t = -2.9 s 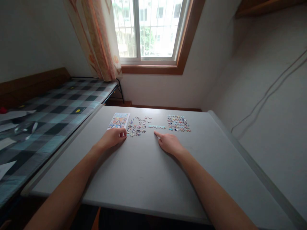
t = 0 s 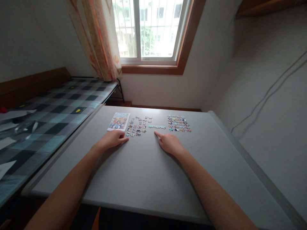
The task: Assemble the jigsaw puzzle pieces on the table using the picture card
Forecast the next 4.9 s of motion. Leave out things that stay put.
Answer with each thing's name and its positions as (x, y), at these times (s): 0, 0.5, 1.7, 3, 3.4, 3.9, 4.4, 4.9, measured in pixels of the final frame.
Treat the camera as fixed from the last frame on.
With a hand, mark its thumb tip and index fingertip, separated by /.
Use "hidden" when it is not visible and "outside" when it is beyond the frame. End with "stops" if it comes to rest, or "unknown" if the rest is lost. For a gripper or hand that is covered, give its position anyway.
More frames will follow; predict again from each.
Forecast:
small pale jigsaw piece: (132, 135) (132, 135) hidden (131, 134) (141, 135) (141, 139) stops
small bluish jigsaw piece: hidden hidden hidden (149, 130) (144, 134) (144, 138) stops
left hand: (129, 139)/(120, 141) (128, 139)/(121, 141) (128, 139)/(121, 141) (132, 135)/(129, 136) (140, 141)/(141, 134) (140, 141)/(141, 138) stops
right hand: (161, 139)/(156, 132) (161, 139)/(155, 132) (134, 130)/(136, 129) (150, 131)/(151, 130) (146, 138)/(144, 132) (145, 138)/(142, 134) stops

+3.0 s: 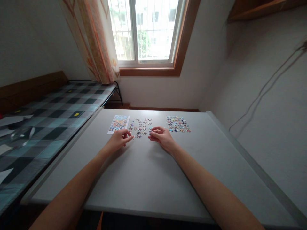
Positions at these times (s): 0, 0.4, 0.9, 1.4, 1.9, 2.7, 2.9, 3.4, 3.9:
small pale jigsaw piece: (132, 137) (142, 137) (142, 141) stops
small bluish jigsaw piece: (150, 132) (145, 136) (145, 140) stops
left hand: (133, 137)/(130, 139) (141, 143)/(142, 136) (141, 143)/(142, 140) stops
right hand: (151, 133)/(152, 131) (147, 139)/(145, 134) (146, 140)/(144, 136) (146, 140)/(145, 136) stops

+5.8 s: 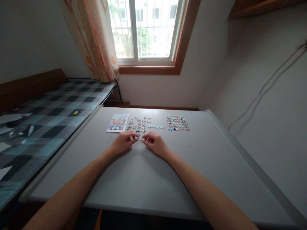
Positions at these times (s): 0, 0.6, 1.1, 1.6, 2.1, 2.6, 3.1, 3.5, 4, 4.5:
small pale jigsaw piece: (139, 139) (139, 140) (133, 135) stops
small bluish jigsaw piece: (141, 140) (141, 142) (142, 140) (135, 131) (134, 131) hidden hidden hidden hidden hidden
left hand: (138, 140)/(139, 138) (138, 141)/(140, 139) (133, 137)/(133, 137) (128, 136)/(123, 139) (128, 136)/(125, 139) (129, 137)/(126, 139) (133, 139)/(135, 130) (134, 139)/(133, 133) (134, 140)/(127, 144) (134, 140)/(126, 144)
right hand: (142, 141)/(142, 140) (142, 143)/(141, 142) (144, 142)/(143, 140) (135, 132)/(136, 131) (134, 132)/(135, 132) (136, 130)/(137, 130) (148, 137)/(147, 138) (138, 146)/(137, 133) (145, 140)/(148, 143) (145, 140)/(149, 143)

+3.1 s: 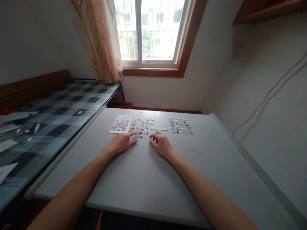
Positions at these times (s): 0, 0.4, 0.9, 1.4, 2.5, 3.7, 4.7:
left hand: (136, 141)/(138, 132) (137, 141)/(136, 135) (137, 142)/(129, 145) stops
right hand: (151, 139)/(149, 140) (141, 148)/(140, 135) (148, 142)/(151, 146) stops

